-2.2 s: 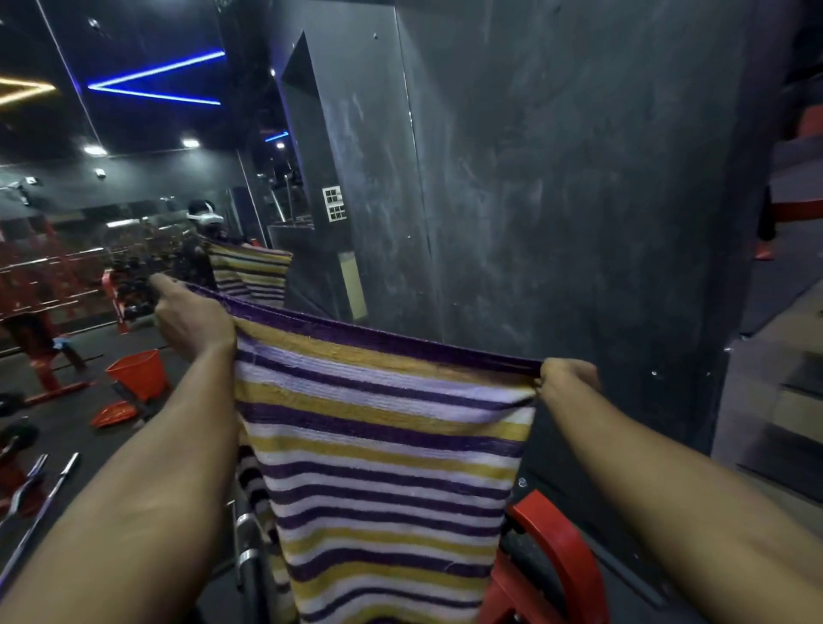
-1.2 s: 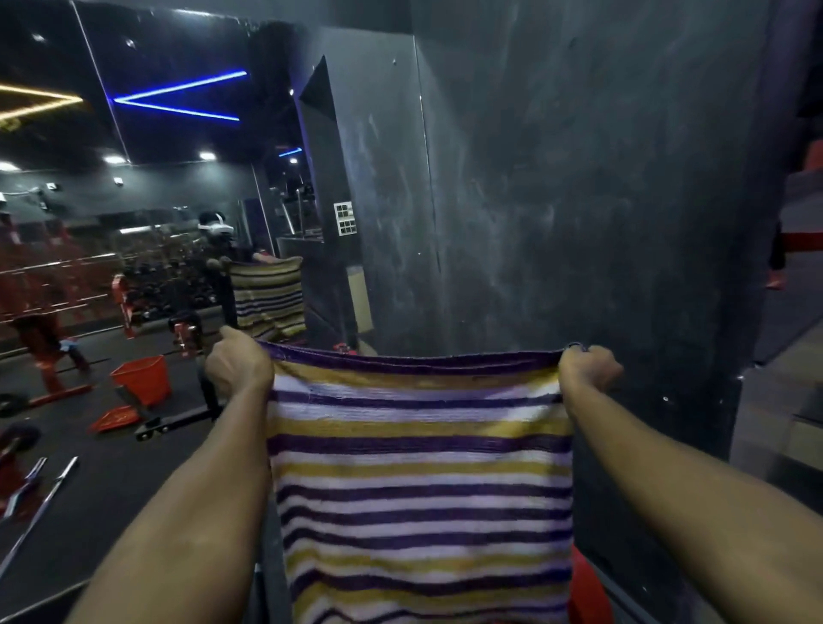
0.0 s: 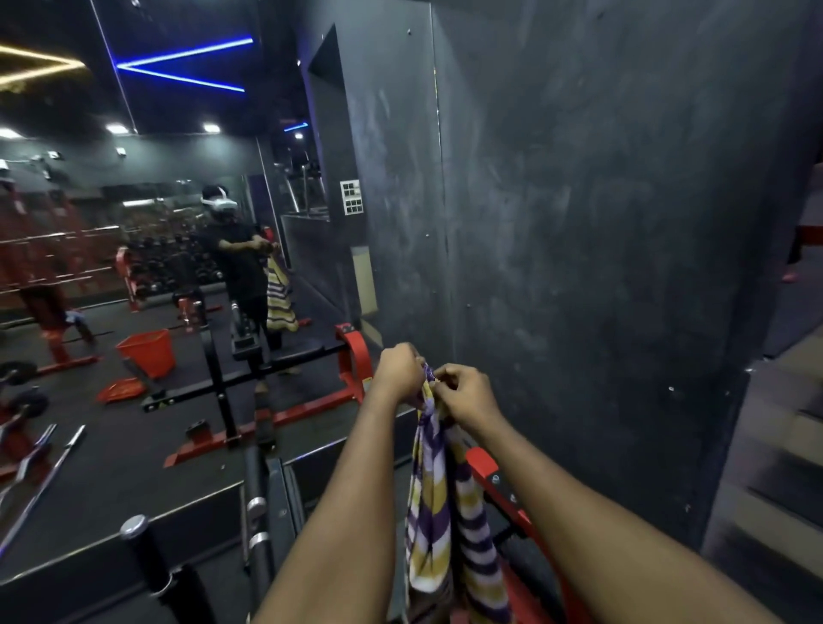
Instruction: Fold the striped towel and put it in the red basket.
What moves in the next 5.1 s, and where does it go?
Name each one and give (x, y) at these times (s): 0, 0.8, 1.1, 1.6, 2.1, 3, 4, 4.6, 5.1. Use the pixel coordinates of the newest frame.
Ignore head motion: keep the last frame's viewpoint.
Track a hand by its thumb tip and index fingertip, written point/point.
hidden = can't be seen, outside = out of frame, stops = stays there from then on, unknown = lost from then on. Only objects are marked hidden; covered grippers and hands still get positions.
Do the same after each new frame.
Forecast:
purple, yellow and white striped towel: (446, 508) (466, 490) (480, 486) (413, 412) (416, 414) (453, 527) (444, 452) (450, 530) (425, 548)
left hand: (416, 360)/(418, 369) (440, 439)/(439, 396) (400, 419)/(393, 419) (338, 352)/(349, 344) (364, 405)/(358, 417) (393, 526)/(393, 530) (394, 469)/(393, 477) (403, 556)/(403, 556) (370, 528)/(367, 532)
right hand: (434, 385)/(429, 384) (467, 347)/(467, 341) (508, 352)/(504, 346) (464, 326)/(459, 324) (471, 381)/(469, 390) (486, 470)/(488, 479) (491, 420)/(491, 426) (493, 497)/(492, 499) (437, 490)/(437, 488)

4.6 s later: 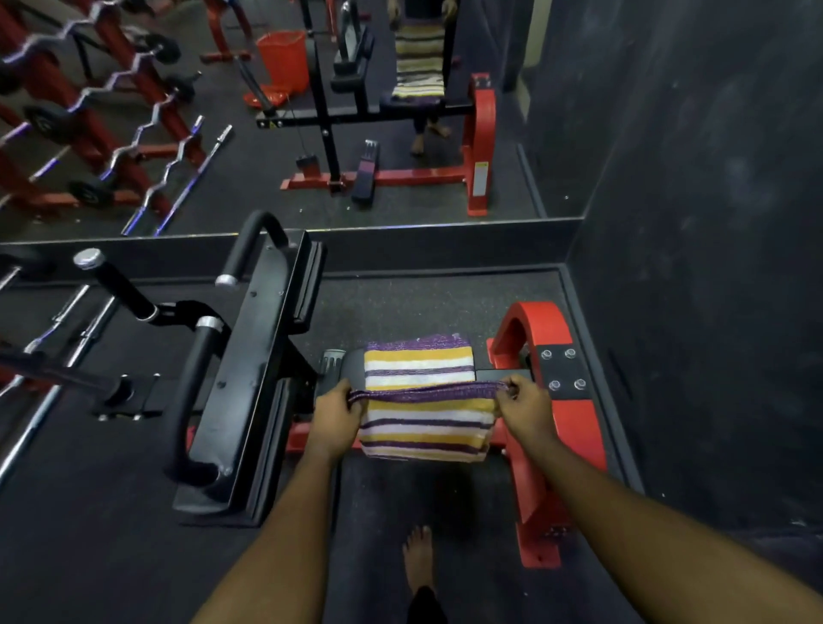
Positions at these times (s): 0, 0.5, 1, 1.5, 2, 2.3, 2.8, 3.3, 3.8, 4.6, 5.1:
purple, yellow and white striped towel: (424, 405) (427, 414) (429, 421) (415, 285) (337, 241) (172, 394) outside hidden hidden hidden outside
left hand: (358, 404)/(357, 404) (377, 339)/(374, 341) (388, 364)/(376, 364) (353, 252)/(336, 257) (236, 247)/(224, 215) outside unknown
right hand: (502, 396)/(498, 398) (467, 336)/(469, 333) (448, 365)/(469, 368) (452, 237)/(475, 227) (392, 164)/(404, 139) (215, 334)/(234, 271) unknown

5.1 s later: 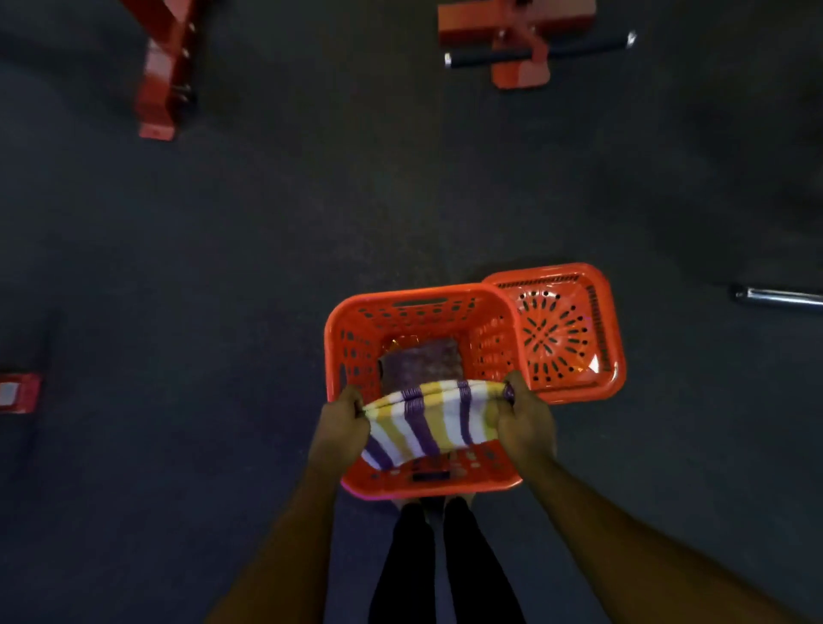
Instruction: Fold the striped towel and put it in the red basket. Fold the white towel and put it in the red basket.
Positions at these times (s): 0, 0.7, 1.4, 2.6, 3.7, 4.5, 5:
purple, yellow and white striped towel: (431, 419) (424, 377) (424, 377) hidden hidden hidden hidden
left hand: (352, 422)/(360, 413) (266, 284)/(265, 268) outside outside outside unknown
right hand: (502, 400)/(501, 392) (450, 255)/(444, 245) outside outside outside unknown

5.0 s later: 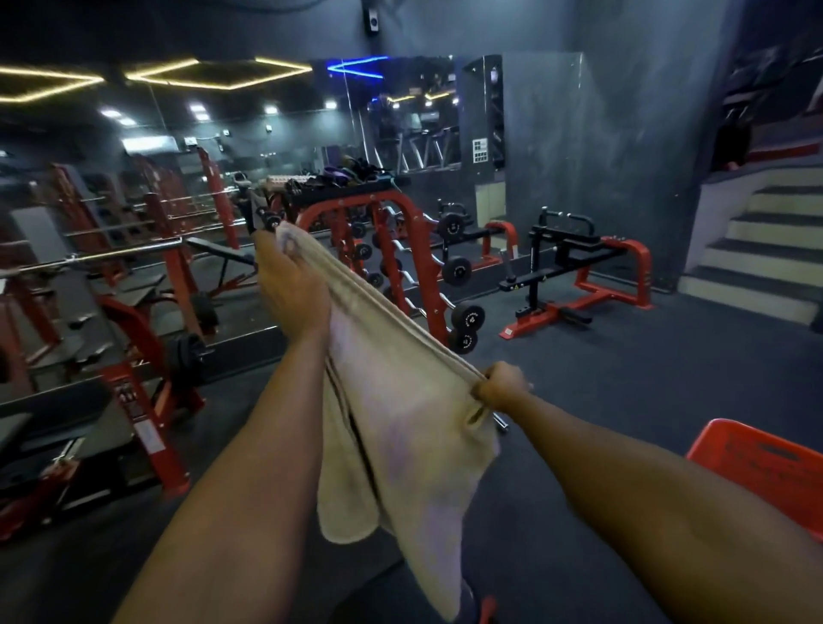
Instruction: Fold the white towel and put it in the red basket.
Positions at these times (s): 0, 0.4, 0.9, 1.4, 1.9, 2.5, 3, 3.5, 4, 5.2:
white towel: (399, 418) (393, 416) (433, 451) (411, 437) (418, 414) (373, 444) (400, 555) (400, 601) (408, 588) (789, 400)
left hand: (284, 242)/(279, 243) (241, 304)/(232, 303) (306, 355)/(292, 359) (382, 335)/(396, 340) (388, 391)/(390, 352) (336, 375)/(331, 371) (370, 562)/(360, 563) (359, 569)/(359, 564) (373, 567)/(358, 564) (753, 376)/(743, 369)
right hand: (480, 394)/(480, 393) (535, 342)/(528, 351) (502, 332)/(514, 334) (401, 335)/(405, 332) (410, 320)/(401, 315) (431, 364)/(418, 359) (451, 515)/(447, 528) (424, 540)/(422, 535) (433, 565)/(442, 563) outside

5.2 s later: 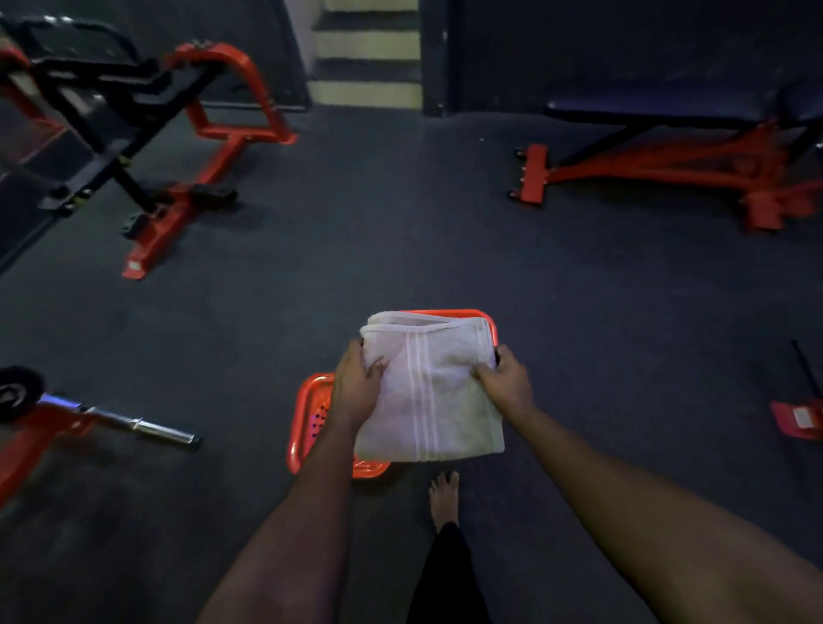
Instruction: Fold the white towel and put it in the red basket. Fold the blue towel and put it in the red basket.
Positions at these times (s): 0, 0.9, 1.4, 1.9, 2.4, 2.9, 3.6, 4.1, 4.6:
white towel: (428, 386) (481, 336) hidden hidden hidden hidden hidden hidden hidden
left hand: (382, 362)/(369, 349) (524, 259)/(522, 263) outside unknown
right hand: (478, 370)/(484, 364) (610, 293)/(612, 292) outside unknown

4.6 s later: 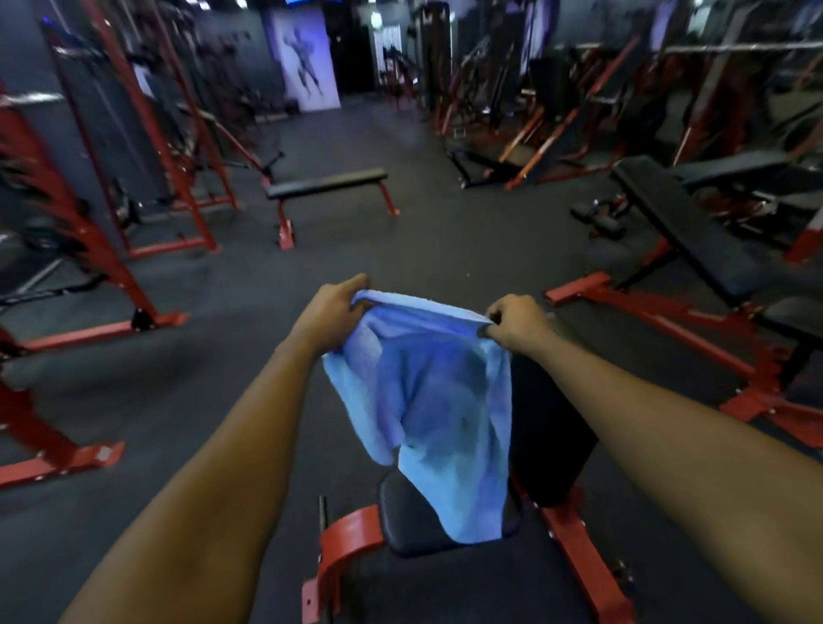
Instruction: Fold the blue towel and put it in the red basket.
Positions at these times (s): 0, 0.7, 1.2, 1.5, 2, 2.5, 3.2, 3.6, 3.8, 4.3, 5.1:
light blue towel: (431, 405) (347, 344) (382, 387) (390, 380) (361, 370) (352, 421) (394, 469) (397, 429) (383, 418) (364, 420) (395, 429)
left hand: (367, 304)/(361, 306) (185, 198)/(196, 184) (342, 272)/(353, 233) (338, 227)/(339, 239) (198, 216)/(199, 215) (212, 250)/(217, 249) (328, 318)/(335, 310) (368, 293)/(358, 278) (377, 272)/(366, 268) (365, 262)/(368, 259) (374, 272)/(378, 269)
right hand: (484, 334)/(495, 336) (397, 296)/(444, 309) (398, 276)/(403, 276) (386, 289)/(412, 283) (465, 357)/(504, 353) (461, 391)/(487, 388) (440, 351)/(435, 350) (391, 304)/(393, 308) (380, 290)/(394, 301) (389, 275)/(407, 294) (384, 278)/(404, 300)

